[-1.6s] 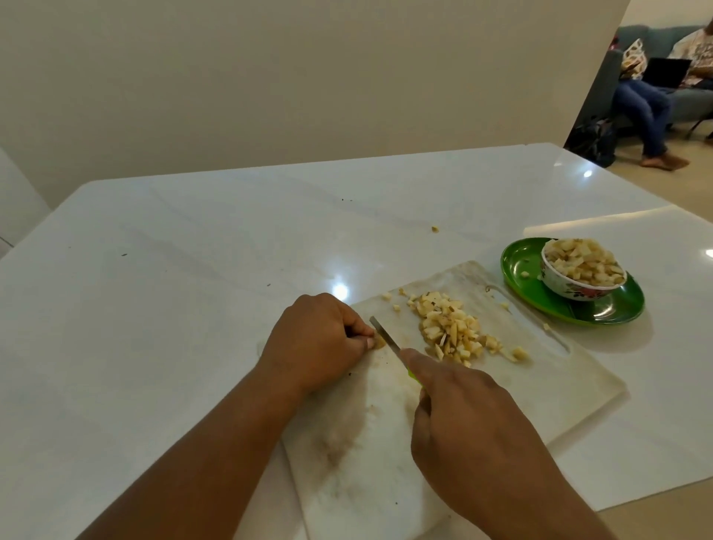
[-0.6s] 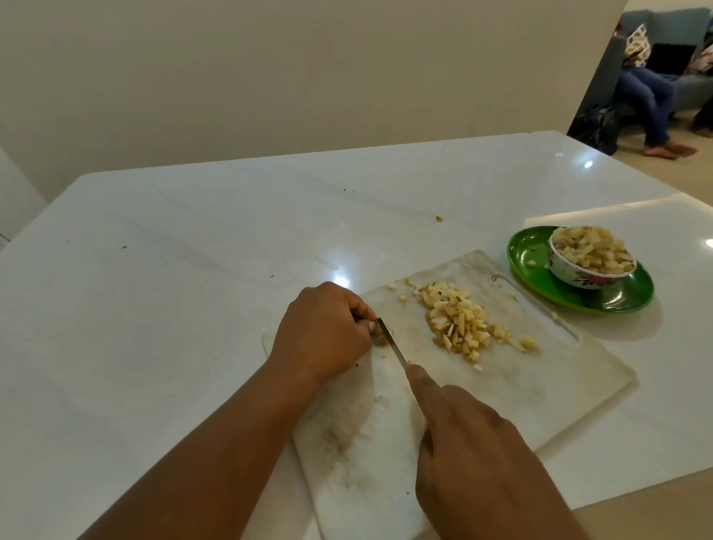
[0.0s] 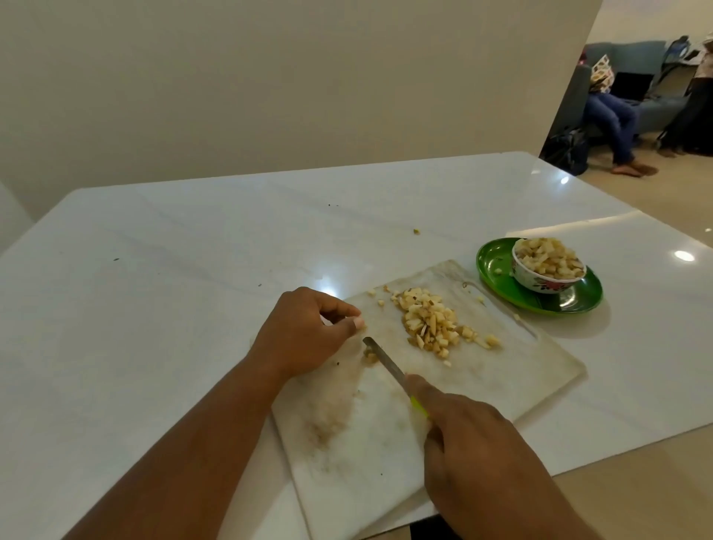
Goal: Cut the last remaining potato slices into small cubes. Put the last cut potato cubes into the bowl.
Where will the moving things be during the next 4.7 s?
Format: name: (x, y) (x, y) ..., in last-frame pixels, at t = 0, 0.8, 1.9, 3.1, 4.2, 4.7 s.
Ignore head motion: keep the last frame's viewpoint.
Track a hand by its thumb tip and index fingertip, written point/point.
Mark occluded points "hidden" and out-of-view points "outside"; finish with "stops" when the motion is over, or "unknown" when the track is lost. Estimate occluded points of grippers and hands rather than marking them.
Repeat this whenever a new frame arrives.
green-handled knife: (401, 379) (483, 292) (477, 314) (340, 357) stops
white cutting board: (407, 376) (397, 377) (405, 372) (392, 341) stops
large handful of potato cubes: (429, 322) (429, 322) (429, 322) (415, 309) (375, 304) (405, 268)
left hand: (364, 318)/(362, 317) (399, 318)/(365, 274) (390, 242)/(391, 238) (400, 259)/(374, 252) (365, 237)/(394, 254) (388, 227)/(389, 231)
right hand: (427, 412)/(403, 346) (503, 311)/(495, 298) (492, 331)/(480, 302) (393, 330)/(434, 267) (366, 308)/(367, 307) (394, 264)/(395, 278)

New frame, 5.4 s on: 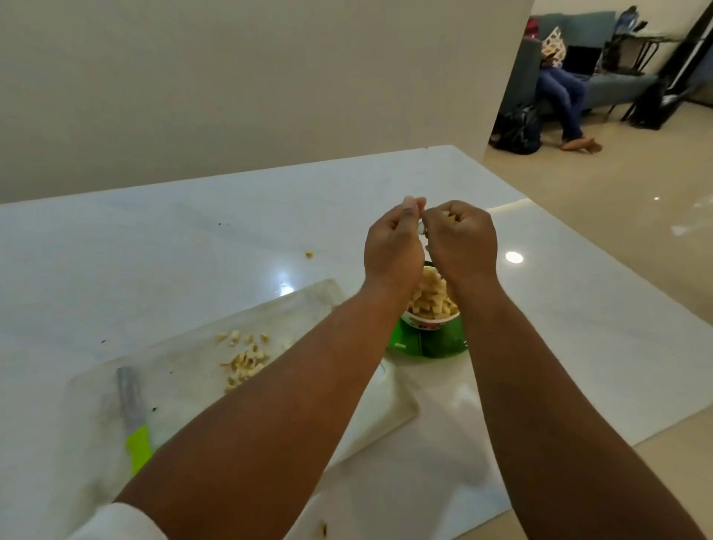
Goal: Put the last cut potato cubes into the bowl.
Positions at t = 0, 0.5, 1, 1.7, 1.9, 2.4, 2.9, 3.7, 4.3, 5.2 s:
large handful of potato cubes: (437, 228) (427, 292) (423, 307) (429, 309) (430, 308) (435, 290) stops
small handful of potato cubes: (245, 362) (245, 362) (245, 362) (245, 362) (245, 362) (245, 362) (245, 362) (245, 362) (245, 362) (222, 377)
left hand: (407, 199)/(429, 200) (415, 224)/(436, 226) (431, 237)/(451, 233) (429, 237)/(453, 235) (428, 236)/(451, 233) (415, 222)/(442, 228) (439, 210)/(446, 211) (378, 204)/(420, 215) (257, 245)/(272, 247) (152, 265)/(201, 277)
right hand: (430, 207)/(420, 225) (417, 238)/(404, 259) (410, 264)/(411, 247) (419, 260)/(406, 261) (420, 258)/(408, 264) (456, 237)/(422, 247) (447, 242)/(423, 248) (465, 255)/(441, 251) (383, 266)/(368, 259) (186, 386)/(198, 375)

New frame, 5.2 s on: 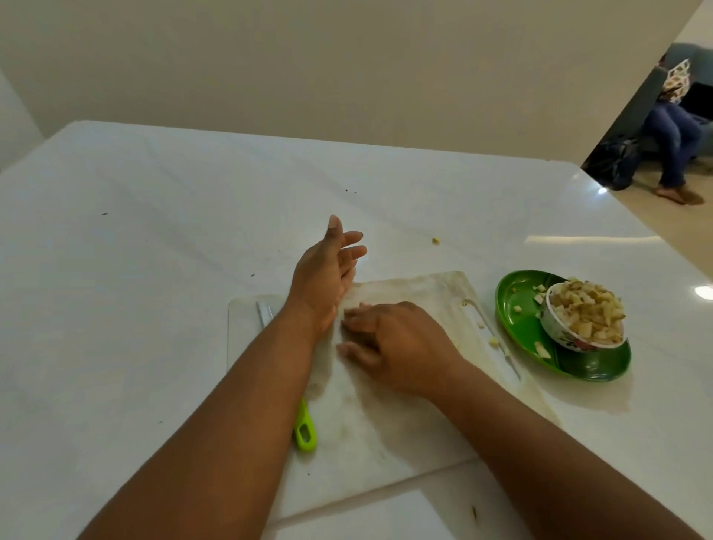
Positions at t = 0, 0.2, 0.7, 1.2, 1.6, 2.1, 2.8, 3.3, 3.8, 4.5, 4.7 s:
small handful of potato cubes: (373, 340) (403, 360) (378, 340) (377, 343) (379, 353) (470, 295) (625, 274) (592, 282) (570, 296) stops
left hand: (336, 218)/(364, 239) (374, 233)/(398, 250) (387, 245)/(400, 257) (398, 258)/(397, 257) (397, 258)/(396, 258) (428, 252)/(424, 243) (656, 217)/(640, 212) (587, 244)/(595, 277) (555, 226)/(572, 239) (524, 215)/(547, 239) (486, 204)/(515, 230)
right hand: (346, 339)/(345, 331) (394, 329)/(392, 333) (360, 336)/(375, 328) (364, 336)/(379, 350) (349, 335)/(376, 351) (462, 266)/(463, 281) (634, 222)/(623, 240) (578, 259)/(571, 277) (578, 265)/(560, 263) (636, 257)/(606, 249) (628, 257)/(601, 250)

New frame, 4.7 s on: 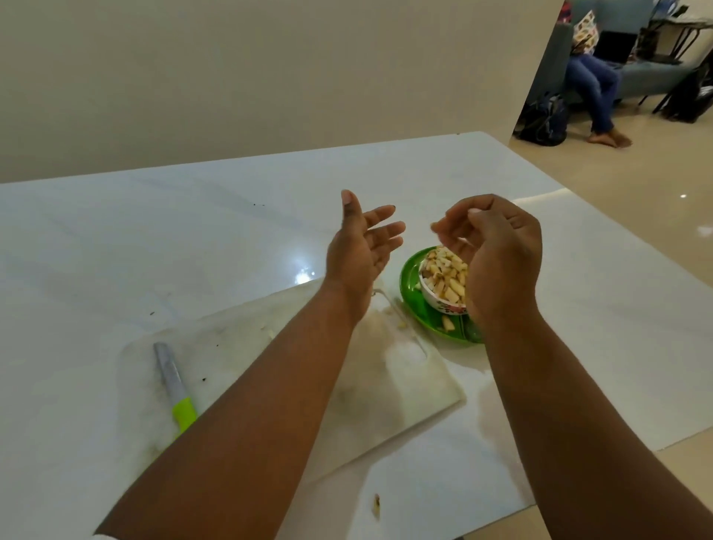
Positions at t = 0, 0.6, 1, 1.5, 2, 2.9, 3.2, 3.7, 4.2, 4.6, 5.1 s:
pinch of potato bits: (296, 348) (273, 350) (299, 369) (318, 372) stops
left hand: (347, 195)/(393, 212) (190, 260)/(243, 268) (221, 255)/(257, 270) (263, 269)/(288, 279) (283, 286)/(297, 288) (290, 294)/(295, 288) (291, 293)/(298, 287) (290, 289)/(295, 286) (286, 287)/(291, 283) (308, 311)/(311, 299) (316, 369)/(312, 351)
right hand: (475, 220)/(448, 218) (259, 356)/(271, 308) (294, 375)/(297, 384) (355, 331)/(342, 306) (395, 326)/(384, 326) (386, 331)/(402, 327) (322, 335)/(321, 338) (414, 342)/(412, 332) (381, 339)/(391, 337) (328, 383)/(319, 382) (362, 529)/(358, 504)

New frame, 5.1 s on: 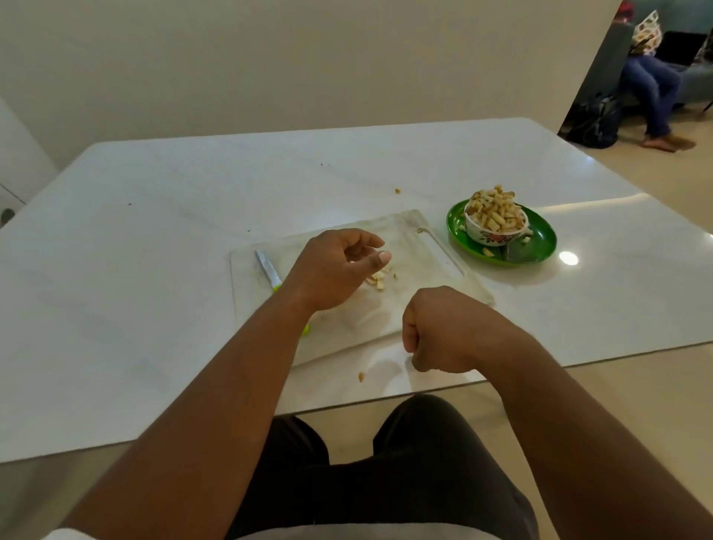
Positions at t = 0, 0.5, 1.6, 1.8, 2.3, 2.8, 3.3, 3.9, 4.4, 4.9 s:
pinch of potato bits: (378, 279) (378, 279) hidden hidden (327, 267) (375, 275) (369, 271) (412, 231) (495, 191) hidden
left hand: (386, 252)/(381, 245) (351, 245)/(348, 244) (286, 199)/(306, 203) (309, 199)/(320, 202) (318, 191)/(333, 200) (343, 205)/(361, 223) (357, 233)/(360, 230) (402, 224)/(400, 218) (402, 279)/(387, 260) (378, 274)/(388, 263)
right hand: (414, 360)/(410, 346) (359, 370)/(352, 361) (314, 274)/(329, 280) (325, 276)/(324, 277) (318, 268)/(320, 268) (361, 289)/(395, 256) (371, 268)/(367, 267) (410, 225)/(411, 229) (494, 187)/(499, 187) (477, 172)/(462, 176)

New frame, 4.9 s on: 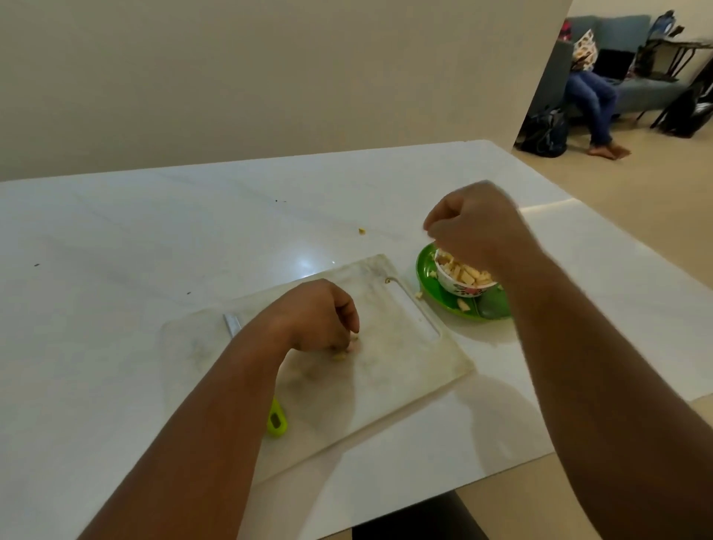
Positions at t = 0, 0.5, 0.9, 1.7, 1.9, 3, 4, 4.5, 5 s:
single small potato cube: (361, 230) (361, 230) (361, 230) (361, 230) (361, 230) (361, 230) (375, 240) (369, 241) (465, 209)
left hand: (342, 345)/(353, 333) (330, 316)/(331, 315) (316, 325)/(320, 315) (397, 286)/(386, 278) (427, 292)/(411, 279) (446, 241)/(452, 228) (380, 236)/(362, 234) (365, 225)/(361, 229) (477, 200)/(460, 215)
right hand: (447, 227)/(431, 232) (322, 354)/(336, 331) (330, 333)/(331, 337) (478, 225)/(478, 228) (482, 223)/(477, 228) (471, 230)/(466, 221) (472, 202)/(473, 208) (470, 205)/(472, 212) (480, 212)/(479, 204)

